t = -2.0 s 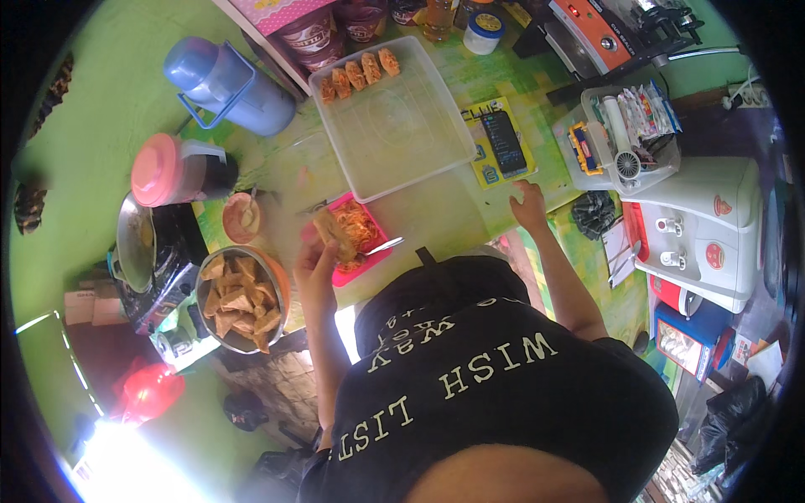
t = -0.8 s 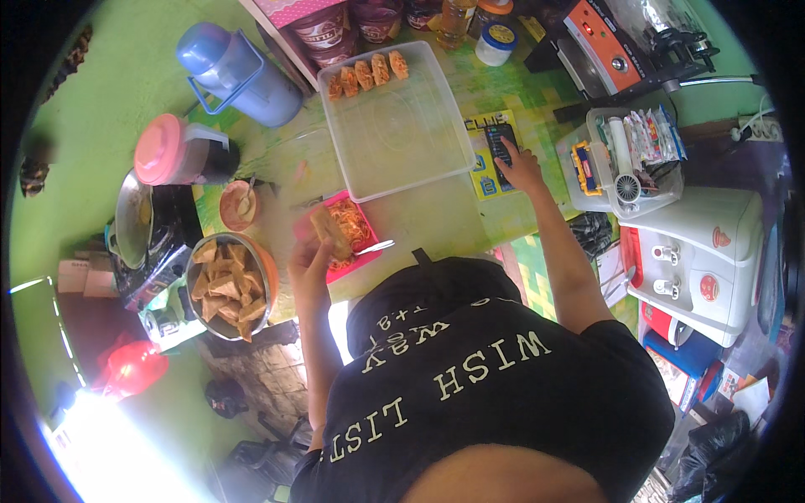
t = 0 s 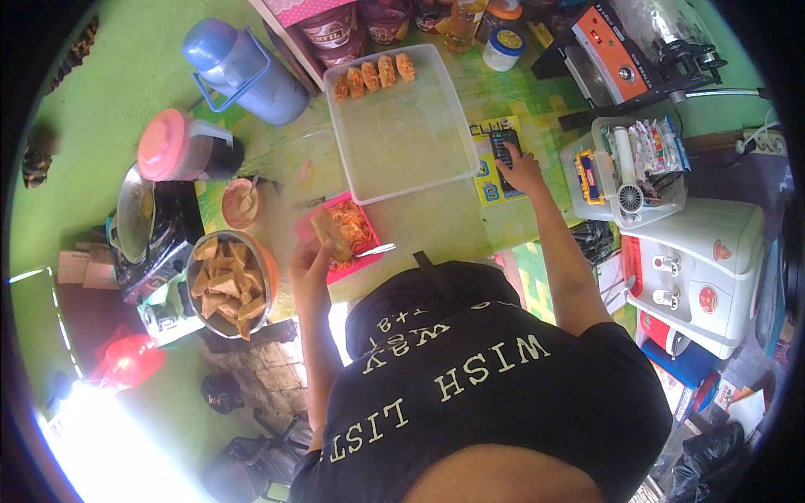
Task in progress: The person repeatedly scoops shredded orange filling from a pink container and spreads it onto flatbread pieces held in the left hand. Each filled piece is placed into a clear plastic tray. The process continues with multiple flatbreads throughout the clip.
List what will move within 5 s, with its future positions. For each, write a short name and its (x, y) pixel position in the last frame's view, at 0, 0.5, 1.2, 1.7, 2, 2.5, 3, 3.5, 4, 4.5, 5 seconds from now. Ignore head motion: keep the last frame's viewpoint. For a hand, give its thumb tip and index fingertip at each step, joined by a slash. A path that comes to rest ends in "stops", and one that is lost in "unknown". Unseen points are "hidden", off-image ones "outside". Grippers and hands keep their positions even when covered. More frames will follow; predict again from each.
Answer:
golden fried flatbread piece: (332, 235) (341, 231) (358, 229) (367, 227) (369, 225) (360, 237) (354, 244) (358, 243) (360, 243) (331, 257) (306, 276)
left hand: (328, 244)/(326, 233) (338, 238)/(336, 224) (357, 239)/(354, 223) (368, 245)/(363, 221) (371, 242)/(369, 221) (353, 248)/(359, 234) (352, 249)/(347, 236) (351, 246)/(350, 235) (348, 246)/(351, 237) (322, 265)/(323, 257) (299, 283)/(298, 277)
right hand: (499, 162)/(508, 142) (502, 158)/(514, 139) (368, 240)/(370, 218) (375, 234)/(373, 219) (378, 235)/(376, 221) (370, 241)/(370, 231) (355, 245)/(355, 233) (360, 240)/(360, 230) (361, 238)/(363, 230) (376, 225)/(383, 217) (379, 240)/(382, 234)

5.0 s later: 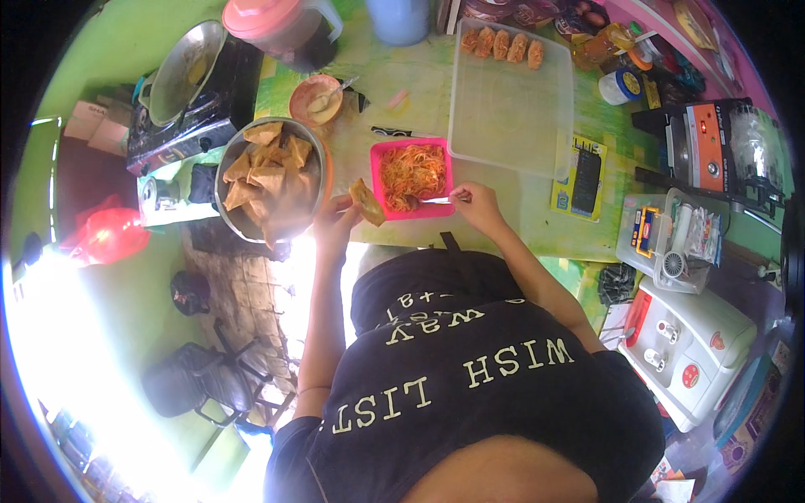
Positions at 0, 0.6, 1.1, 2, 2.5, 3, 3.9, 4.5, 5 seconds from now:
golden fried flatbread piece: (367, 202) (365, 203) (366, 199) (374, 185) (367, 183) (365, 191) (366, 183) stops
metal spoon: (428, 201) (425, 199) (424, 197) (457, 181) (428, 191) (408, 201) (420, 199) (426, 193) (413, 201)
left hand: (358, 207)/(356, 200) (355, 207)/(356, 201) (357, 203)/(356, 196) (363, 187)/(366, 180) (357, 184)/(359, 180) (354, 194)/(355, 187) (356, 185)/(358, 179) stops
right hand: (451, 197)/(454, 193) (445, 190)/(435, 191) (445, 188)/(436, 191) (491, 167)/(477, 173) (450, 183)/(443, 188) (423, 206)/(419, 201) (442, 184)/(432, 190) (454, 179)/(442, 184) (430, 200)/(425, 197)

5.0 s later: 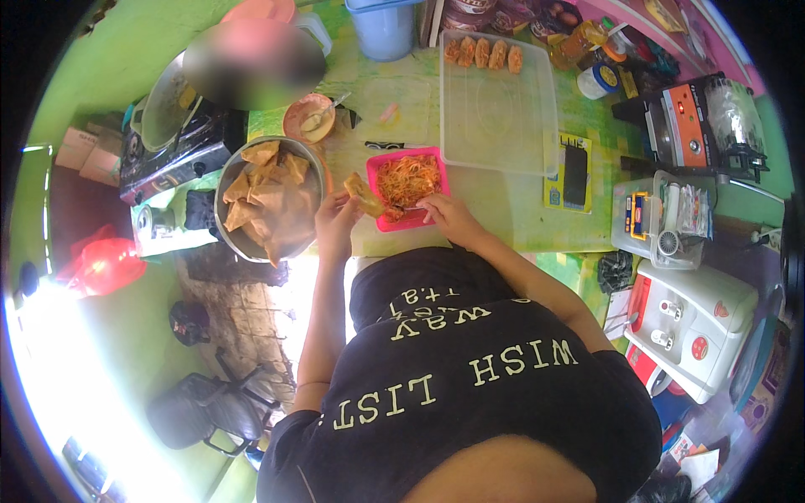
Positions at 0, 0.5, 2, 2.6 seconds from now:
golden fried flatbread piece: (364, 196) (355, 194) (369, 191) (385, 185)
metal spoon: (413, 209) (421, 211) (463, 181) (461, 159)
left hand: (354, 197)/(354, 192) (344, 196)/(345, 191) (360, 191)/(360, 184) (374, 185)/(376, 180)
right hand: (428, 207)/(422, 205) (445, 196)/(434, 203) (501, 174)/(484, 177) (526, 149)/(501, 152)

